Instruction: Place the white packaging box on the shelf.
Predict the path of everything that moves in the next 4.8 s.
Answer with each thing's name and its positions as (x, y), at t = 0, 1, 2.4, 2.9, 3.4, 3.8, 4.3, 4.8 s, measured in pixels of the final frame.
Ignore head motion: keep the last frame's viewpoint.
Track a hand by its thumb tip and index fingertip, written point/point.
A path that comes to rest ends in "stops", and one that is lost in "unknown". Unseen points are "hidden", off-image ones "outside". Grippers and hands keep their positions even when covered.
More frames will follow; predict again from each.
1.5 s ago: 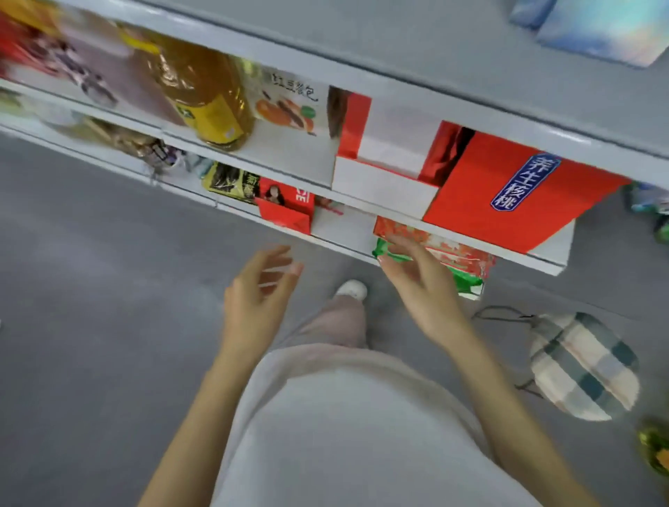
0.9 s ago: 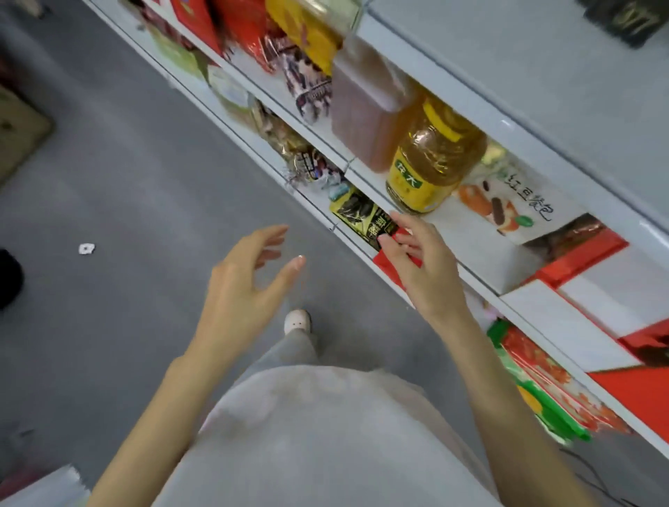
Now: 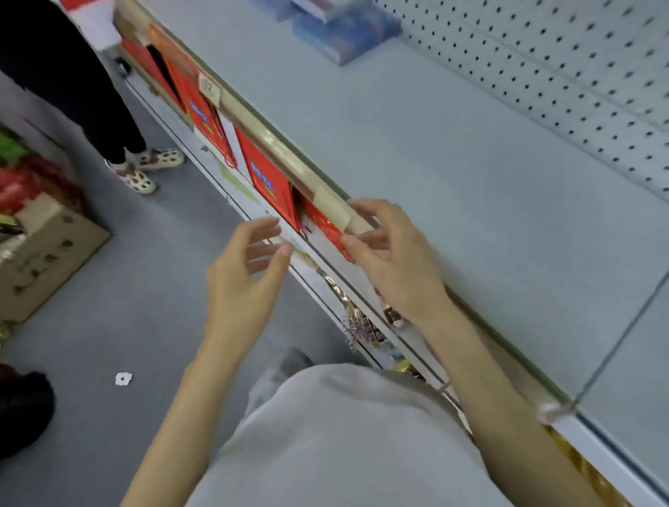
white box with red corner: (328, 6) (328, 6) (316, 49) (240, 8) (269, 39) (288, 71) (382, 169) (599, 338)
blue holographic SYRINX box: (349, 31) (349, 31) (349, 31) (347, 32) (334, 95) (314, 65) (458, 262) outside
left hand: (287, 248)/(285, 225) outside outside outside (235, 7)/(241, 9) (257, 35)/(267, 38) (343, 130)/(356, 141) (570, 353)/(583, 327)
right hand: (342, 235)/(343, 203) (317, 3)/outside (320, 8)/outside (331, 33)/(364, 27) (309, 85)/(354, 131) (315, 82)/(337, 79) (458, 305)/(472, 294) outside

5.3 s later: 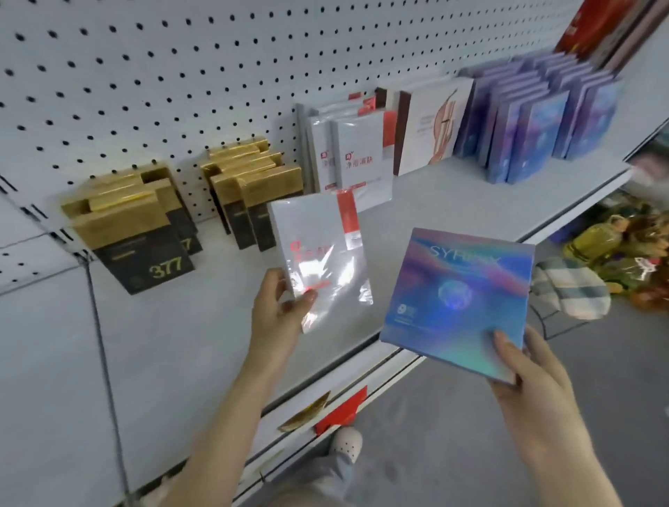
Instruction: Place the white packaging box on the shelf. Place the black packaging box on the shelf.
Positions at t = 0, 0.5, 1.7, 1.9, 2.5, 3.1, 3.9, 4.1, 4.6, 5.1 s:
white box with red corner: (322, 258) (351, 178) (362, 189) stops
blue holographic SYRINX box: (458, 301) (475, 232) (625, 174) (585, 152) (540, 144) stops
left hand: (321, 289)/(303, 272) (348, 203)/(332, 190) (585, 197)/(584, 186) (557, 173)/(550, 164) (520, 167)/(516, 160) (623, 333)/(602, 330) outside outside unknown
right hand: (496, 335)/(491, 313) (500, 256)/(501, 243) (636, 195)/(630, 183) (593, 171)/(589, 161) (546, 158)/(557, 149) (609, 296)/(595, 272) outside outside outside unknown

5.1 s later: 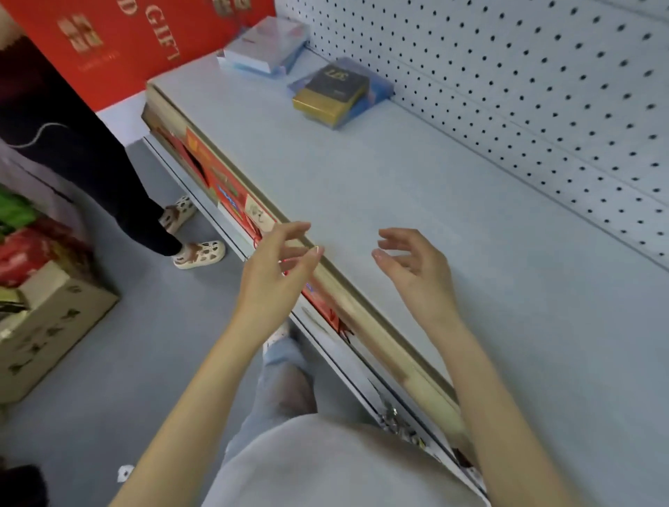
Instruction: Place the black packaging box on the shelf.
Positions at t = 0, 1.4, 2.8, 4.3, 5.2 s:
black and gold 377 box: (331, 94) (364, 154) hidden outside outside
blue holographic SYRINX box: (355, 94) (363, 130) outside outside outside
left hand: (318, 246)/(315, 225) (351, 128)/(345, 120) unknown
right hand: (373, 251)/(377, 234) (379, 154)/(400, 160) unknown

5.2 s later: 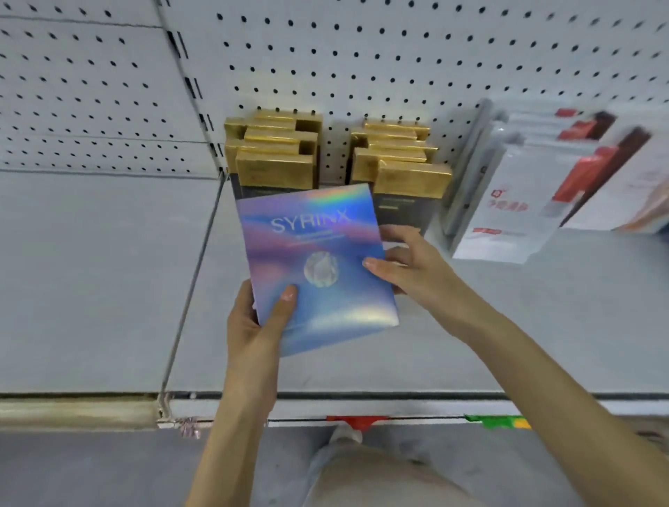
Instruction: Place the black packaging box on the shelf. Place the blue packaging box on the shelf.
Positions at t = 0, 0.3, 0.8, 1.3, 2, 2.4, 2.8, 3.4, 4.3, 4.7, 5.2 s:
blue holographic SYRINX box: (318, 268) (510, 273) outside outside outside stops
left hand: (296, 290)/(288, 271) (492, 293)/(472, 279) outside outside outside outside outside outside outside outside outside
right hand: (363, 259)/(369, 232) (552, 294)/(560, 268) outside outside outside (638, 500)/(630, 449) outside outside outside outside outside

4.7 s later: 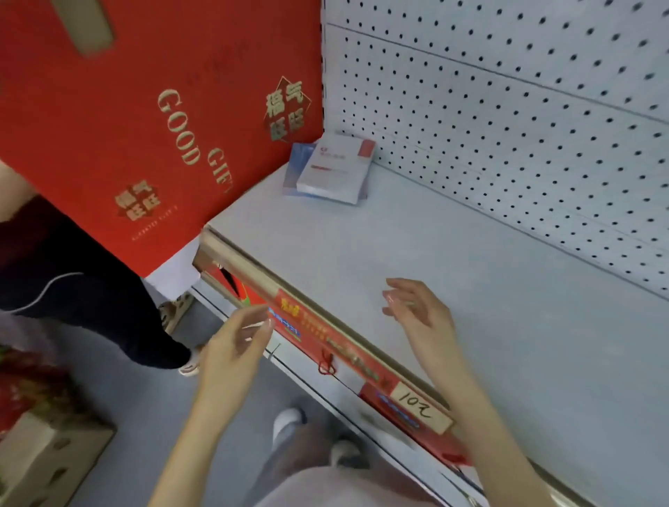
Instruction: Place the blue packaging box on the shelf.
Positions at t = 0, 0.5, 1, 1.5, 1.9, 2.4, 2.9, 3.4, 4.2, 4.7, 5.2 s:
white box with red corner: (337, 167) (338, 166) (327, 175) (370, 200) (390, 224) (401, 277) (461, 324) hidden hidden hidden hidden
blue holographic SYRINX box: (297, 167) (297, 167) (297, 167) (330, 168) (333, 191) (345, 245) (401, 260) outside hidden hidden hidden
left hand: (271, 323)/(274, 309) (283, 192)/(284, 178) (301, 170)/(305, 169) (323, 156)/(314, 138) (335, 191)/(329, 172) (346, 223)/(326, 204) (402, 246)/(396, 247) outside unknown
right hand: (389, 296)/(384, 283) (355, 191)/(363, 197) (338, 202)/(338, 200) (369, 224)/(373, 222) (387, 248)/(398, 257) (388, 305)/(404, 312) (438, 376)/(461, 360) unknown

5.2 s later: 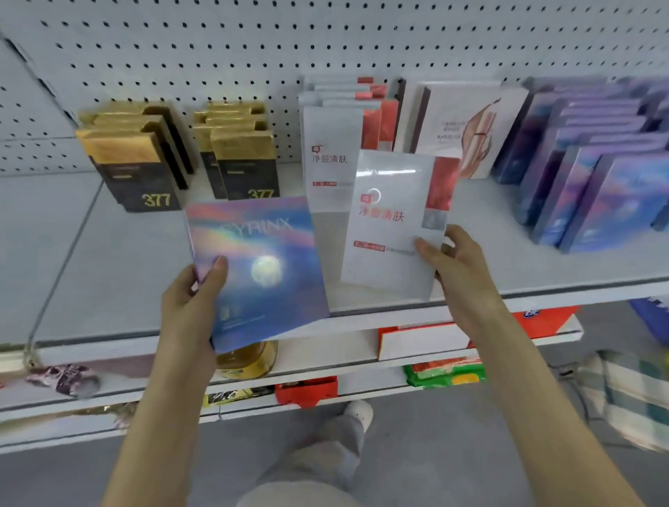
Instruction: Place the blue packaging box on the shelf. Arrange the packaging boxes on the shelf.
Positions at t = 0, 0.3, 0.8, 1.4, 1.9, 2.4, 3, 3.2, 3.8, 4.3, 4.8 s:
white box with red corner: (398, 224) (365, 176) (354, 163) stops
blue holographic SYRINX box: (259, 272) (255, 225) (288, 204) (631, 177) outside outside outside outside outside hidden hidden
left hand: (223, 256)/(232, 258) (217, 227)/(227, 230) (245, 213)/(247, 221) (547, 192)/(523, 192) outside outside outside outside (545, 308)/(541, 290) (247, 417)/(243, 392) (121, 297)/(107, 281)
right hand: (417, 238)/(420, 225) (381, 195)/(386, 180) (368, 181)/(380, 173) (559, 211)/(549, 208) outside outside outside outside (583, 289)/(596, 263) (350, 314)/(350, 280) (216, 246)/(221, 215)

